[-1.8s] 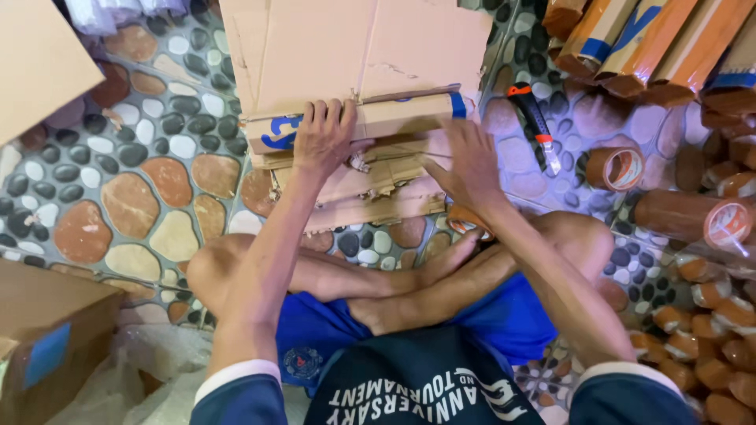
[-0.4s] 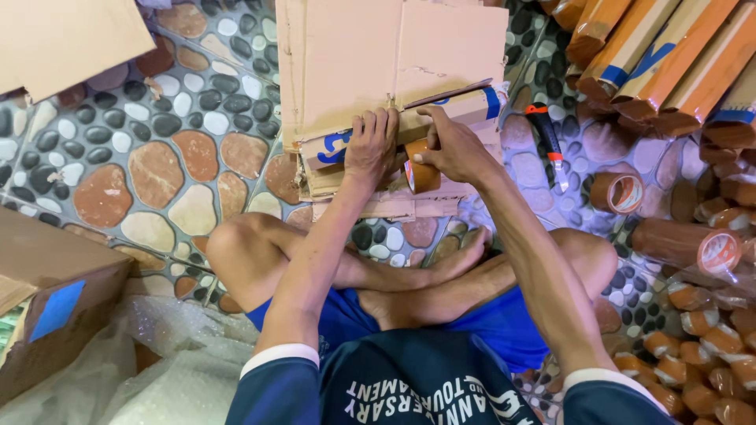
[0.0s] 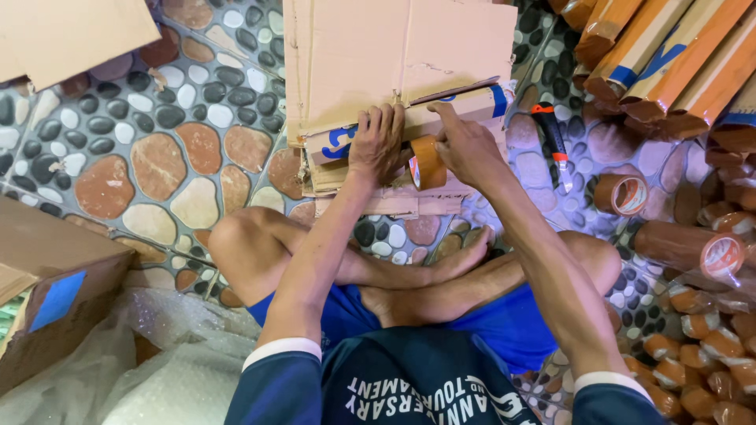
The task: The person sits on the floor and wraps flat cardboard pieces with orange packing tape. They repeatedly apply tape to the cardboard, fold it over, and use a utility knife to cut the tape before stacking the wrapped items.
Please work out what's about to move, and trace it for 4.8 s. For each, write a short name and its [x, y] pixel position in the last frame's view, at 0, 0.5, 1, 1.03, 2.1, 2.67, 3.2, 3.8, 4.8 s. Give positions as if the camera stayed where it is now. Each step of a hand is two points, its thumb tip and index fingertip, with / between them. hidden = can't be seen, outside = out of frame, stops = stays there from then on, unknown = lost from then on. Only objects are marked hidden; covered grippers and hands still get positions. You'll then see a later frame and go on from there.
rolled cardboard with large blue letters: [408, 122] [409, 122] [408, 131] [408, 133] [407, 112] [430, 205] [376, 148] [379, 135] [260, 248]
orange packing tape roll: [426, 163] [426, 164] [439, 162] [440, 162] [428, 120] [472, 223] [400, 192] [491, 156] [396, 271]
left hand: [405, 143]/[393, 107] [416, 142]/[396, 103] [430, 155]/[398, 112] [431, 155]/[398, 113] [396, 124]/[388, 95] [426, 188]/[406, 207] [390, 166]/[374, 139] [464, 182]/[475, 134] [121, 201]/[130, 195]
right hand: [439, 146]/[432, 113] [437, 164]/[430, 152] [436, 129]/[438, 122] [427, 112]/[432, 109] [417, 136]/[429, 134] [448, 212]/[467, 224] [399, 217]/[401, 198] [473, 149]/[485, 155] [367, 266]/[394, 270]

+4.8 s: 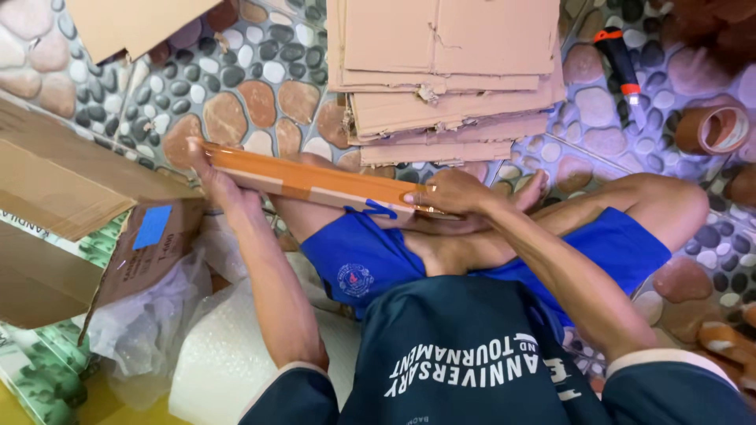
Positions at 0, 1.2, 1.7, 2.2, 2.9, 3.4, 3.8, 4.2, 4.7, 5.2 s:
rolled cardboard with large blue letters: [310, 185] [382, 164] [402, 152] [345, 181] [401, 168] [406, 159] [404, 176] [400, 140] [342, 192] [547, 170]
orange packing tape roll: [437, 203] [424, 150] [441, 157] [459, 208] [526, 160] [533, 155] [539, 169] stops
black and orange utility knife: [621, 71] [621, 71] [621, 71] [621, 71] [621, 71] [621, 71] [614, 56] [696, 103] [620, 128] [631, 27]
left hand: [194, 133]/[201, 133] [377, 132]/[321, 58] [385, 123]/[362, 61] [235, 130]/[225, 130] [504, 164]/[499, 129] [500, 161]/[505, 128] [473, 176]/[508, 165] [464, 167]/[504, 154] [389, 162]/[443, 128] [588, 127]/[599, 34]
right hand: [408, 196]/[436, 205] [398, 105]/[432, 135] [431, 114]/[452, 145] [441, 208]/[461, 203] [511, 158]/[525, 151] [514, 147]/[536, 160] [592, 90]/[622, 71] [657, 108]/[662, 108] [604, 132]/[616, 128] [465, 244]/[482, 198]

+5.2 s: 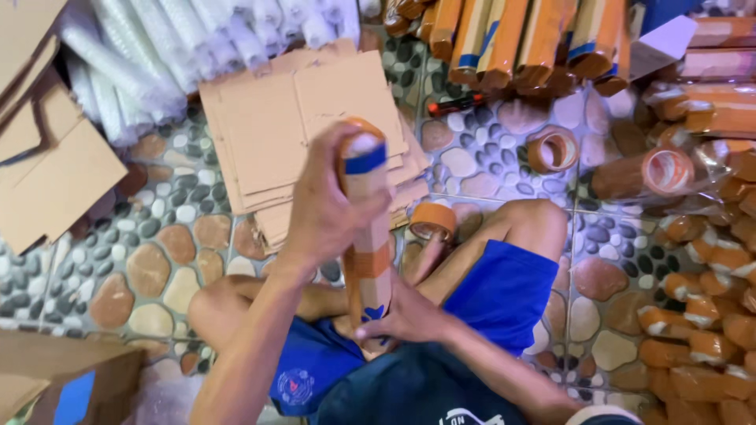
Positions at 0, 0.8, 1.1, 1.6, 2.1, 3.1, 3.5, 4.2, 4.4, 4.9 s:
rolled cardboard with large blue letters: [367, 236] outside outside outside outside hidden hidden hidden hidden hidden
cardboard wrapper with blue tape and red mark: [331, 118] [319, 122] [312, 129] [309, 149] [305, 172] [328, 177] [322, 181] [312, 192] [307, 197] [324, 189]
white bubble-wrapped stick: hidden hidden hidden hidden hidden hidden [116, 84] [273, 151] [321, 192] hidden
left hand: [388, 195]/[361, 136] [276, 199]/[287, 149] [297, 217]/[289, 158] [290, 213]/[294, 201] [327, 209]/[314, 161] [299, 211]/[296, 206] [301, 209]/[308, 214] [297, 210]/[293, 208] [310, 214]/[296, 211] [304, 199]/[288, 189]
right hand: [359, 312]/[364, 267] [498, 68]/[506, 49] [384, 137]/[400, 124] [368, 200]/[362, 154] [336, 174]/[349, 159] [382, 184]/[376, 168] [143, 112]/[130, 82] [327, 143]/[309, 119] [377, 175]/[354, 157] [351, 175]/[358, 158]

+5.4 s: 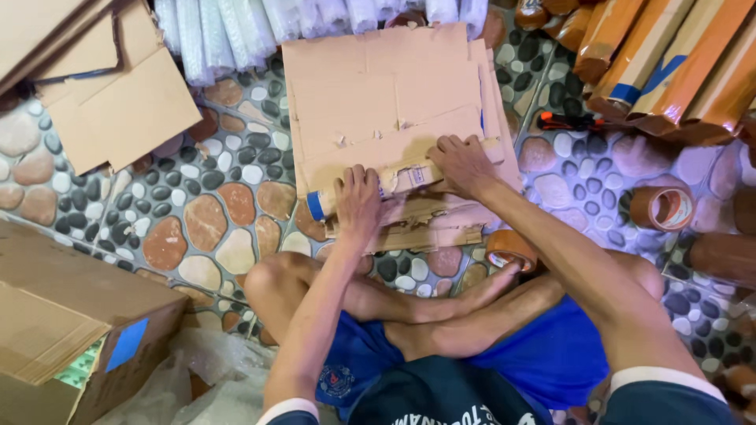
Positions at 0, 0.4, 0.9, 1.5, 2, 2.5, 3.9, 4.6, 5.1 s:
orange packing tape roll: [512, 250] [512, 250] [512, 250] [512, 250] [512, 250] [512, 250] [424, 214] stops
cardboard wrapper with blue tape and red mark: [405, 178] [397, 165] [393, 155] [396, 159] [397, 154] [397, 157] [404, 173] [403, 177] [405, 189]
left hand: [395, 208]/[370, 181] [398, 194]/[367, 159] [393, 173]/[360, 137] [399, 178]/[360, 149] [400, 180]/[367, 141] [396, 180]/[373, 156] [381, 176]/[380, 173] [392, 188]/[379, 173] [390, 201]/[385, 180]
right hand: [425, 193]/[434, 160] [405, 170]/[423, 143] [394, 145]/[417, 129] [397, 167]/[419, 137] [409, 177]/[430, 140] [420, 181]/[429, 133] [409, 212]/[407, 196] [444, 256]/[444, 246] [399, 170]/[386, 134]

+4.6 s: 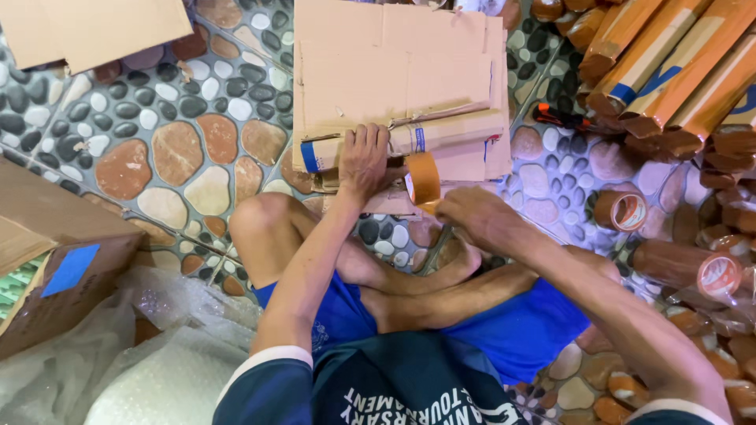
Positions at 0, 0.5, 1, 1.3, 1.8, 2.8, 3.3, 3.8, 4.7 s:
orange packing tape roll: [422, 178] [421, 184] [419, 166] [415, 142] [481, 247] [418, 280] [431, 301] [360, 344] [482, 321]
cardboard wrapper with blue tape and red mark: [404, 139] [401, 155] [404, 151] [399, 137] [446, 231] [287, 300] [305, 303] [236, 299] [295, 315]
left hand: [391, 149]/[381, 131] [383, 164]/[383, 141] [398, 161]/[380, 138] [380, 161]/[375, 123] [430, 242]/[446, 275] [290, 301]/[278, 276] [382, 308]/[383, 262] [177, 307]/[148, 218] [370, 333]/[371, 259]
right hand: [436, 220]/[437, 211] [402, 131]/[395, 92] [401, 170]/[425, 164] [396, 161]/[407, 153] [449, 244]/[456, 245] [383, 284]/[398, 272] [406, 303]/[410, 296] [335, 320]/[339, 305] [462, 310]/[474, 312]

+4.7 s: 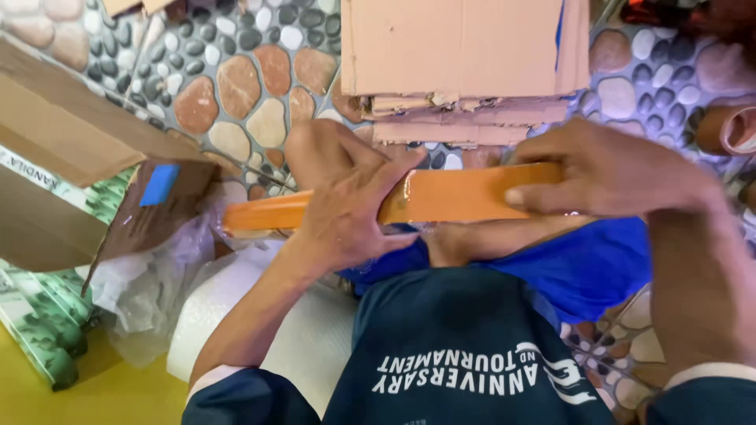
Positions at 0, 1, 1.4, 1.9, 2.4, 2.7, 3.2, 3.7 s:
orange packing tape roll: [537, 195] [439, 196] [491, 153] [532, 141] [570, 149] stops
black and orange utility knife: [656, 12] [656, 12] [656, 12] [656, 12] [650, 14] [645, 48] [594, 169] [655, 83]
cardboard wrapper with blue tape and red mark: [343, 207] [310, 203] [341, 183] [379, 172] [378, 181] [373, 161] [363, 148] [462, 102]
left hand: [417, 232]/[416, 147] [192, 185]/[178, 175] [446, 161]/[458, 139] [483, 158]/[490, 127] [497, 171]/[515, 160] [482, 172]/[517, 156] [472, 169]/[505, 140] [484, 120]/[513, 13]
right hand: [516, 195]/[530, 201] [422, 191]/[447, 192] [469, 159]/[480, 154] [512, 127]/[520, 144] [629, 49]/[657, 4] [634, 65]/[647, 47] [573, 152]/[579, 151] [586, 154]/[605, 107]

